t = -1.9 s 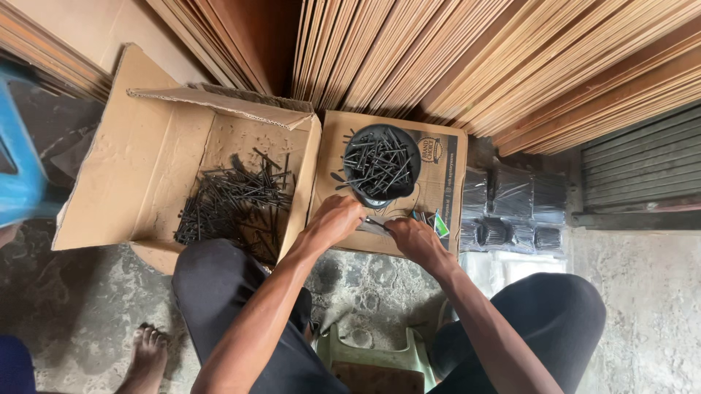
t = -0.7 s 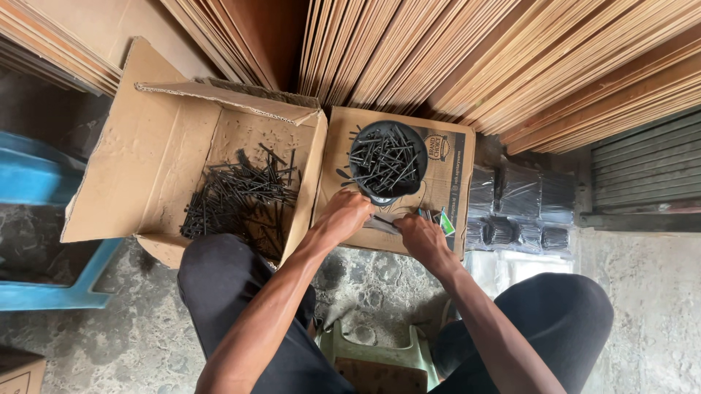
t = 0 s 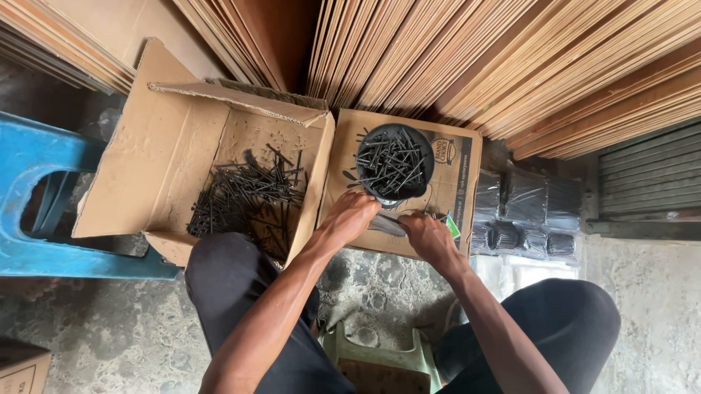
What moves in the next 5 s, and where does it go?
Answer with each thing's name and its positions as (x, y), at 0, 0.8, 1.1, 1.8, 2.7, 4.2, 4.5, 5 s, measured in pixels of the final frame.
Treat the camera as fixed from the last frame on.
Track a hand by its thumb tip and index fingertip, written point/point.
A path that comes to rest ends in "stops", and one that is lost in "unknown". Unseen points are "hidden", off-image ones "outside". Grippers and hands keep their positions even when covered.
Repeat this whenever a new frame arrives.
left hand: (368, 218)/(369, 219) (375, 218)/(374, 216) (374, 215)/(374, 219) (369, 231)/(369, 236) (366, 227)/(366, 230) (366, 228)/(371, 230) stops
right hand: (404, 227)/(402, 234) (409, 228)/(404, 232) (407, 228)/(400, 223) (410, 228)/(397, 226) (388, 191)/(389, 180) (401, 180)/(400, 176) (400, 179)/(401, 174) (400, 154)/(403, 150)

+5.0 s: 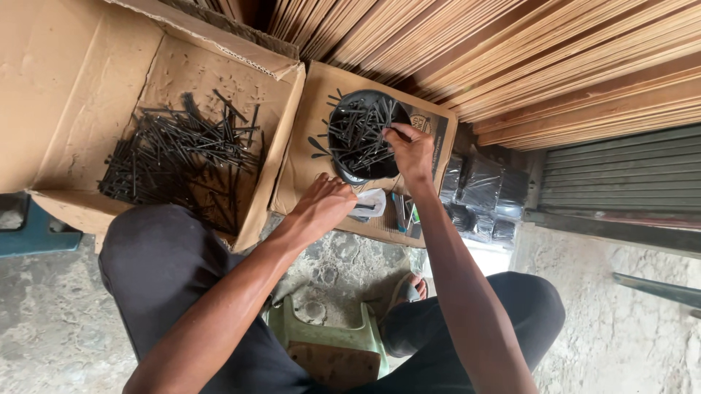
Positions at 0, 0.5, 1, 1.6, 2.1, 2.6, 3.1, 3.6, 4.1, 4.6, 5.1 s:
small clear plastic bag: (369, 204) (369, 206) (370, 203) (369, 203) (358, 209) (352, 212) (368, 210) (372, 209) (373, 206) (374, 208) (379, 209)
black nail: (386, 128) (388, 151) (388, 162) (389, 177) (362, 207) hidden hidden hidden hidden hidden hidden
left hand: (334, 211)/(341, 210) (338, 206)/(346, 192) (336, 207)/(343, 204) (338, 209)/(345, 210) (343, 204)/(345, 208) (334, 199)/(335, 203) (340, 189)/(338, 197) (336, 185)/(331, 181) (336, 199)/(335, 193) (341, 210)/(341, 201) (356, 211)/(351, 205)
right hand: (383, 130)/(385, 125) (385, 158)/(382, 155) (384, 159)/(388, 163) (388, 170)/(390, 164) (365, 215)/(360, 208) (362, 220)/(357, 216) (382, 213)/(374, 211) (380, 212)/(370, 209) (378, 211)/(377, 207) (387, 211)/(375, 207) (385, 142)/(381, 133)

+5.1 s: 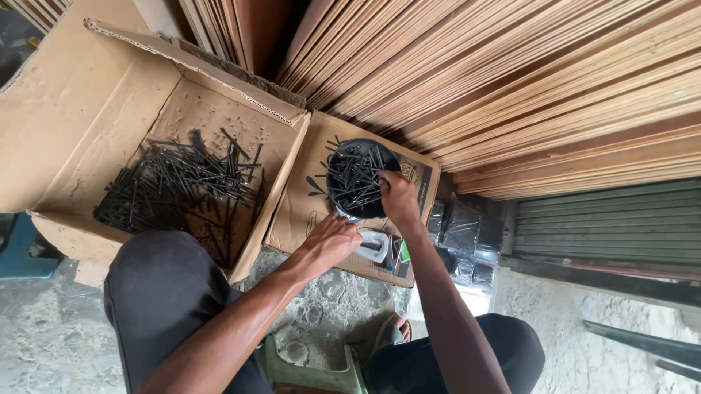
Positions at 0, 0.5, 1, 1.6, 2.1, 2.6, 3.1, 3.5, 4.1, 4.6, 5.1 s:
black nail: hidden hidden (393, 145) (362, 165) (382, 197) (370, 241) hidden hidden hidden hidden hidden
black nail: hidden hidden hidden hidden hidden hidden hidden hidden hidden (386, 192) (386, 169)
left hand: (352, 246)/(346, 240) (346, 249)/(342, 239) (341, 246)/(339, 235) (336, 239)/(336, 227) (333, 232)/(334, 221) (334, 222)/(338, 213) (339, 225)/(338, 216) (339, 228)/(335, 222) (340, 226)/(333, 223) stops
right hand: (380, 184)/(377, 177) (370, 184)/(372, 175) (384, 152)/(386, 151) (359, 169)/(362, 176) (382, 199)/(383, 197) (372, 247)/(367, 242) (369, 249)/(373, 245) (381, 231)/(381, 229) (352, 182)/(357, 179) (384, 196)/(384, 191) (382, 172)/(386, 168)

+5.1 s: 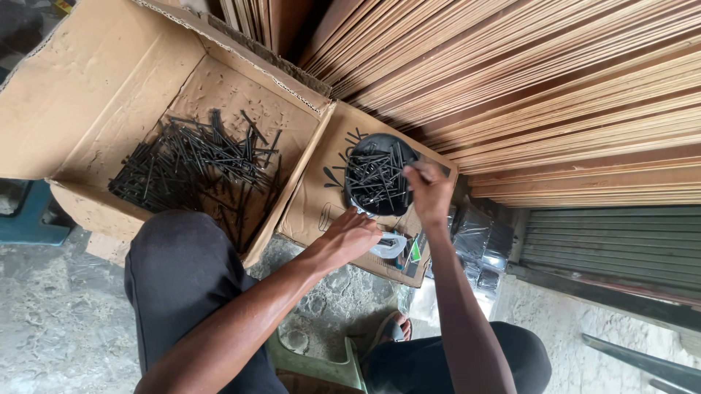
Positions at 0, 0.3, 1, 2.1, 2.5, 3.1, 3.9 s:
black nail: (409, 167) (389, 190) (397, 201) (385, 238) hidden hidden hidden
left hand: (353, 222)/(345, 218) (356, 221)/(350, 215) (358, 219)/(357, 212) (349, 219)/(356, 203) (353, 227)/(351, 215) (362, 233)/(360, 231) (360, 232)/(353, 227)
right hand: (404, 170)/(408, 166) (380, 196)/(385, 191) (399, 200)/(398, 198) (385, 246)/(384, 238) (397, 236)/(398, 243) (381, 190)/(378, 186) (396, 184)/(394, 183)

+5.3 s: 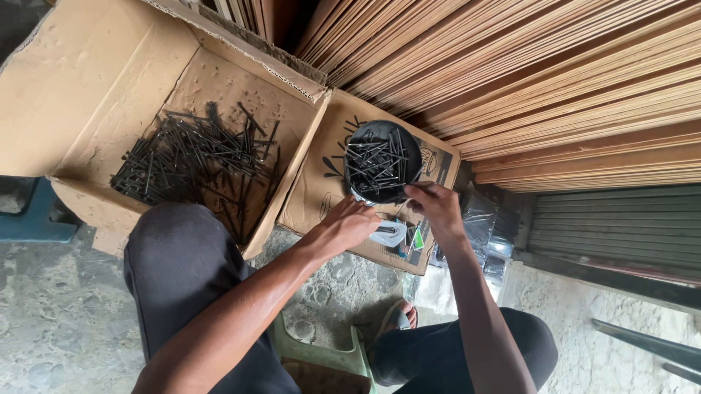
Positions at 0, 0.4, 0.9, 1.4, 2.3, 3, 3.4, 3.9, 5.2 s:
black nail: (405, 200) (399, 222) (387, 229) (387, 234) (385, 228) (385, 218) hidden hidden hidden
left hand: (365, 223)/(364, 227) (369, 221)/(363, 222) (365, 223)/(363, 220) (363, 224)/(367, 220) (366, 220)/(363, 218) (359, 219)/(356, 207) (363, 216)/(361, 208) (360, 220)/(362, 215) (365, 221)/(364, 221)
right hand: (408, 191)/(409, 190) (402, 220)/(404, 217) (388, 233)/(384, 227) (380, 235)/(376, 229) (384, 229)/(378, 223) (384, 221)/(384, 213) (379, 228)/(375, 221) (381, 247)/(389, 232) (395, 195)/(394, 200)

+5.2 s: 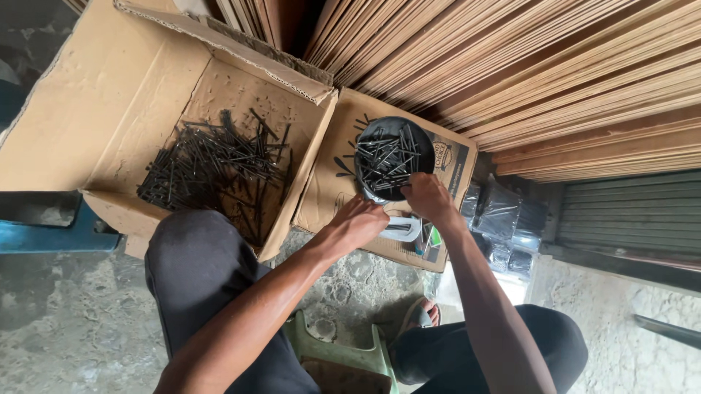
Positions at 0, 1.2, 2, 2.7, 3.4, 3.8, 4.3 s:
left hand: (377, 219)/(377, 220) (379, 228)/(375, 224) (367, 222)/(370, 220) (363, 231)/(360, 237) (382, 229)/(390, 222) (367, 228)/(372, 220) (375, 232)/(382, 224)
right hand: (407, 192)/(407, 197) (409, 230)/(405, 225) (419, 251)/(416, 227) (415, 235)/(420, 221) (425, 235)/(420, 242) (427, 234)/(421, 240) (423, 235)/(421, 233)

